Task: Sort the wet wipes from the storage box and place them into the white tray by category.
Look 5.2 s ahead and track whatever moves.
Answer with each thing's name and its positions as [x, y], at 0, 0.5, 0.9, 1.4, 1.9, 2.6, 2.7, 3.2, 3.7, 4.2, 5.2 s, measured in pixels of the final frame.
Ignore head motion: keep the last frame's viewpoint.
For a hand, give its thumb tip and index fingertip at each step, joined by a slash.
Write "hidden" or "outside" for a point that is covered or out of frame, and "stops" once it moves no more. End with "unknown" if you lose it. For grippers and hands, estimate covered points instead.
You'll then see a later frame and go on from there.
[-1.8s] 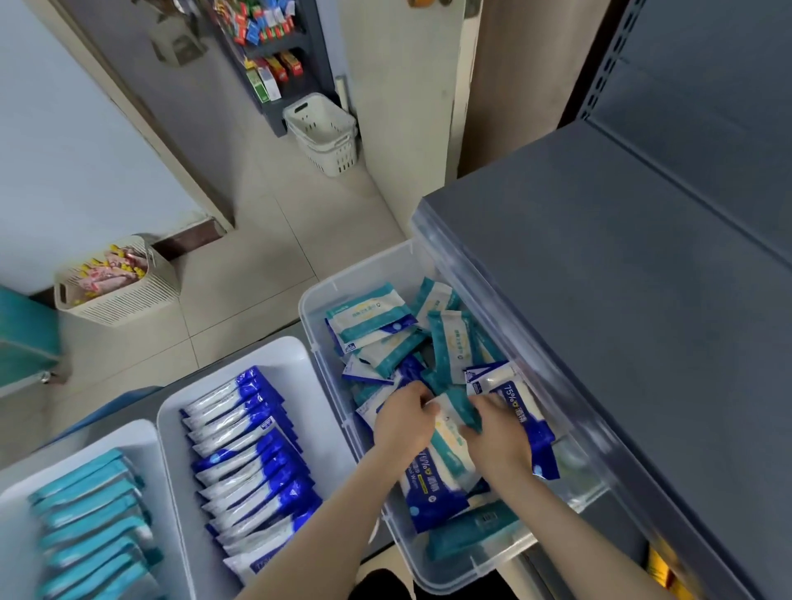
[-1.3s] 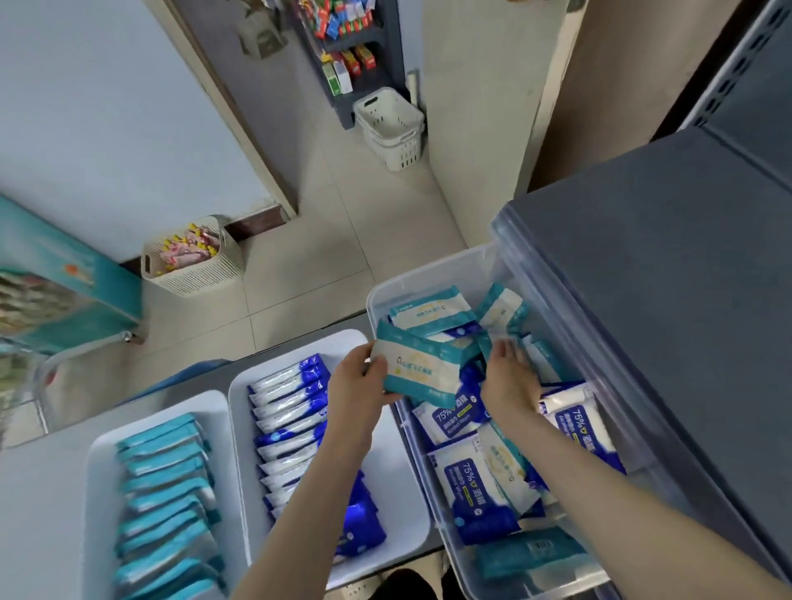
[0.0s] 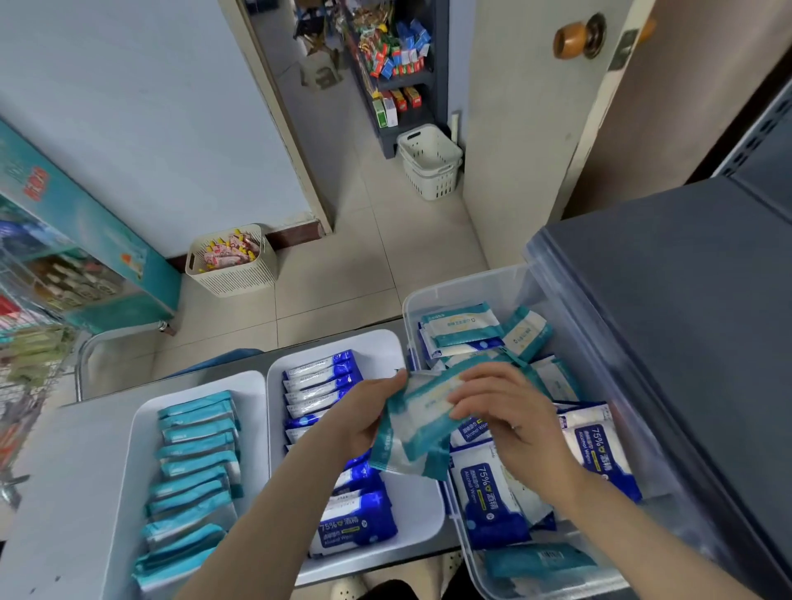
stack of teal wet wipe packs: [427, 418] [437, 422] [462, 421] [467, 422] [424, 422] [246, 461] [210, 466] [200, 426] [205, 422] [182, 435] [182, 435]
stack of blue alcohol wipe packs: [596, 452] [596, 452] [587, 442] [560, 452] [528, 453] [339, 454] [326, 457] [304, 380] [300, 380] [313, 377] [313, 377]
stack of blue alcohol wipe packs: hidden hidden hidden hidden hidden hidden hidden hidden hidden [497, 450] [561, 449]
left hand: [410, 373]/[425, 392] [427, 422]/[435, 395] [458, 414]/[453, 391] [461, 416]/[456, 395] [414, 416]/[414, 403] [227, 445]/[232, 448] [195, 451]/[193, 455] [178, 421]/[184, 406] [180, 423]/[180, 395] [281, 425]/[292, 411] [480, 464]/[481, 450]
right hand: [466, 399]/[452, 406] [457, 422]/[454, 399] [566, 456]/[581, 430] [553, 452]/[596, 432] [538, 435]/[549, 427] [318, 437]/[317, 443] [308, 440]/[309, 440] [304, 380]/[284, 369] [315, 386]/[296, 360] [366, 457]/[360, 420] [552, 454]/[590, 449]

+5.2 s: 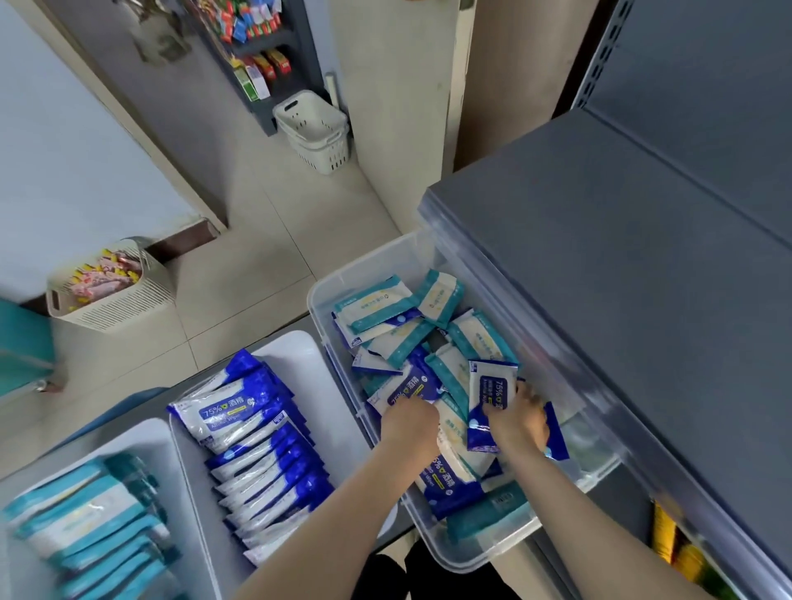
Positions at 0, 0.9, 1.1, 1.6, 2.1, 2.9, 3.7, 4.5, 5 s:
stack of blue alcohol wipe packs: [491, 402] [409, 433] [402, 432] [365, 387] [362, 390] [332, 407] [248, 431] [244, 442] [244, 442]
stack of teal wet wipe packs: [483, 341] [483, 341] [483, 341] [479, 341] [464, 374] [450, 401] [330, 453] [124, 541] [91, 555]
left hand: [422, 439]/[421, 425] [382, 378]/[387, 397] [375, 391]/[376, 396] [345, 370]/[335, 367] [343, 375]/[332, 374] [305, 400]/[299, 397] [214, 436]/[207, 412] outside/[38, 582] outside
right hand: [486, 406]/[517, 390] [409, 416]/[400, 377] [399, 417]/[397, 385] [462, 365]/[479, 335] [468, 367]/[482, 355] [448, 394]/[458, 382] [326, 456]/[321, 436] [109, 547]/[107, 523] [95, 547]/[58, 531]

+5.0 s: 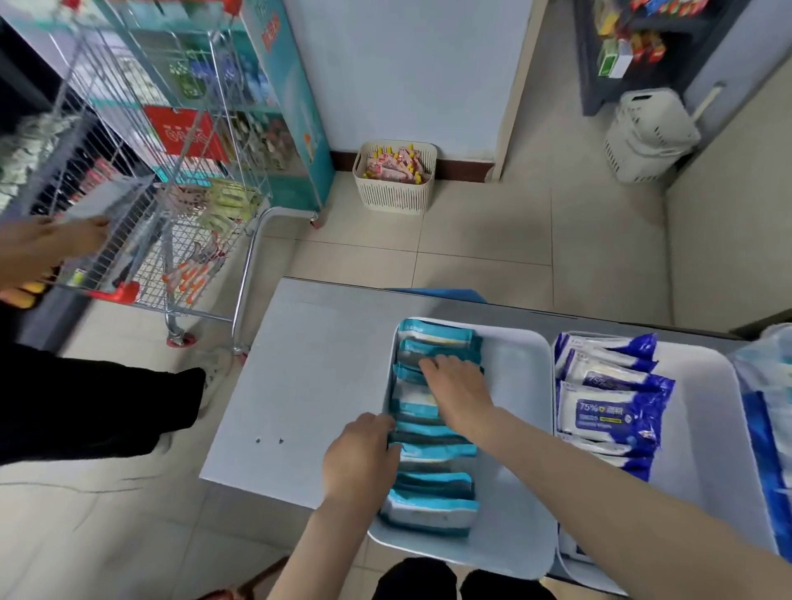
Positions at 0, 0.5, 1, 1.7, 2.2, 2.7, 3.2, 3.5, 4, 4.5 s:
stack of blue alcohol wipe packs: hidden hidden outside outside outside outside outside [788, 407] outside outside
left hand: [396, 431]/[394, 409] [518, 426]/[517, 399] outside outside outside outside [775, 397]/[773, 390] [766, 387]/[755, 376] outside outside
right hand: [447, 398]/[427, 364] [594, 456]/[578, 416] outside outside outside outside outside/[781, 408] outside outside outside

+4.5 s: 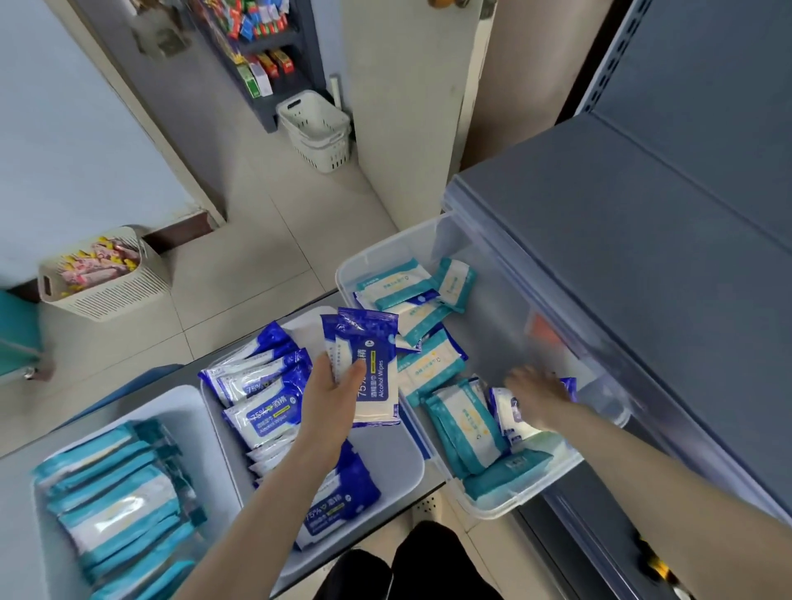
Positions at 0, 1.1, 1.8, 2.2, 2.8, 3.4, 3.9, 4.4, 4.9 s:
stack of blue alcohol wipe packs: [364, 366] [279, 402] [276, 418] [276, 418] [276, 418] [276, 418] [276, 418] [276, 418] hidden
stack of blue alcohol wipe packs: [520, 411] [267, 471] [264, 479] [293, 468] stops
teal wet wipe pack: [468, 426] [468, 426] [468, 426] [460, 428] [448, 366] [410, 362] [384, 380] [401, 384] [372, 353]
teal wet wipe pack: [507, 474] [507, 474] [507, 474] [507, 474] [507, 474] [490, 467] [457, 388] [408, 383] [377, 352]
left hand: [359, 358]/[354, 354] [277, 428]/[271, 384] [263, 410]/[257, 374] [315, 411]/[320, 389] [444, 367]/[437, 350] [393, 345]/[387, 342] [380, 349]/[388, 355] [396, 370]/[385, 369] [366, 353]/[358, 349]
right hand: [527, 403]/[513, 389] [314, 448]/[291, 434] [315, 441]/[287, 410] [462, 415]/[468, 395] [454, 373]/[454, 360] [518, 440]/[497, 446] [474, 359]/[467, 361] [425, 357]/[427, 335] [442, 328]/[435, 324]

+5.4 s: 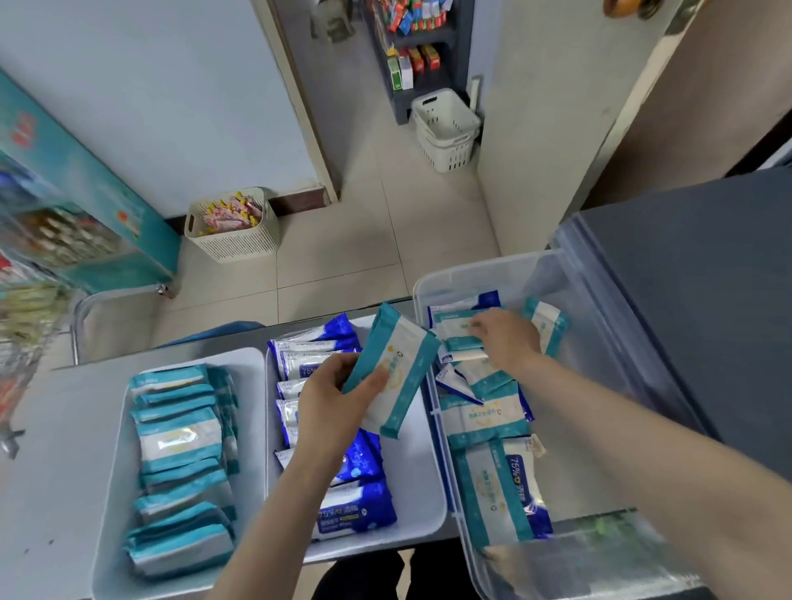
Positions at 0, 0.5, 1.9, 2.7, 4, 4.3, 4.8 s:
teal wet wipe pack: [392, 369] [414, 365] [421, 383] [270, 395] [154, 454] [165, 448] hidden
teal wet wipe pack: [395, 369] [417, 365] [423, 384] [272, 395] [147, 458] hidden hidden
teal wet wipe pack: [490, 492] [490, 492] [490, 500] [374, 412] [135, 507] [143, 512] hidden
left hand: [382, 369]/[374, 358] [406, 364]/[397, 354] [412, 379]/[403, 367] [258, 398]/[251, 391] [112, 452]/[123, 430] [146, 499]/[157, 459] [230, 425]/[245, 396]
right hand: [479, 323]/[476, 325] [475, 336]/[480, 338] [479, 494]/[505, 478] [375, 395]/[381, 386] [175, 489]/[174, 463] [187, 492]/[181, 467] [280, 467]/[278, 430]

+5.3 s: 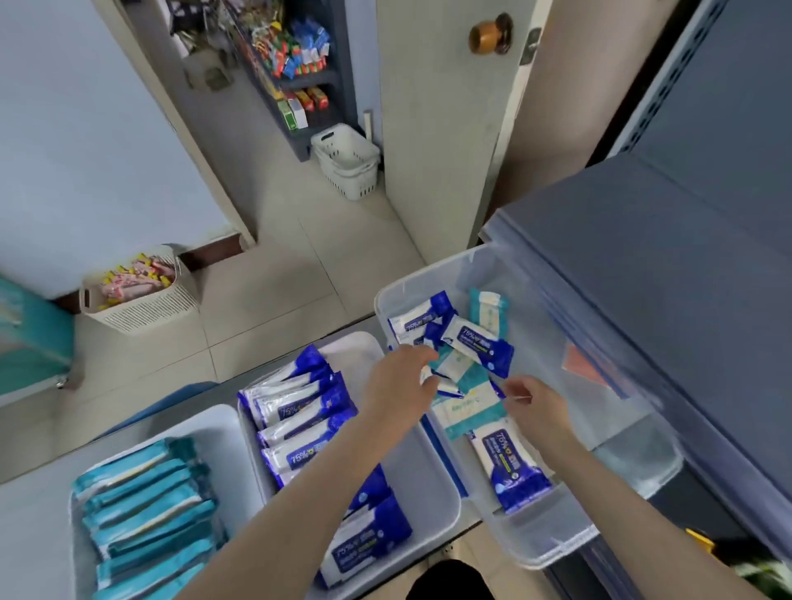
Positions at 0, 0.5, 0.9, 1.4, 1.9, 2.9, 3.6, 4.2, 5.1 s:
blue alcohol wipe pack: [478, 345] [480, 341] [465, 337] [370, 326] [375, 354] [438, 366] [337, 346] [304, 370] [334, 485]
blue alcohol wipe pack: hidden hidden [456, 371] [442, 375] [437, 352] [446, 373] [343, 348] [309, 372] [328, 500]
blue alcohol wipe pack: [421, 318] [421, 318] [421, 318] [421, 318] [421, 318] [421, 318] [414, 327] [424, 320] [373, 482]
left hand: [434, 370]/[436, 347] [452, 365]/[448, 349] [464, 326]/[454, 325] [355, 331]/[361, 323] [353, 355]/[369, 353] [438, 380]/[426, 381] [339, 360]/[332, 367] [305, 380]/[300, 384] [332, 493]/[327, 459]
right hand: [509, 404]/[502, 389] [490, 352]/[494, 353] [479, 335]/[480, 326] [445, 353]/[422, 351] [438, 327]/[426, 328] [445, 345]/[446, 329] [422, 334]/[419, 318] [440, 315]/[446, 311] [377, 462]/[376, 443]

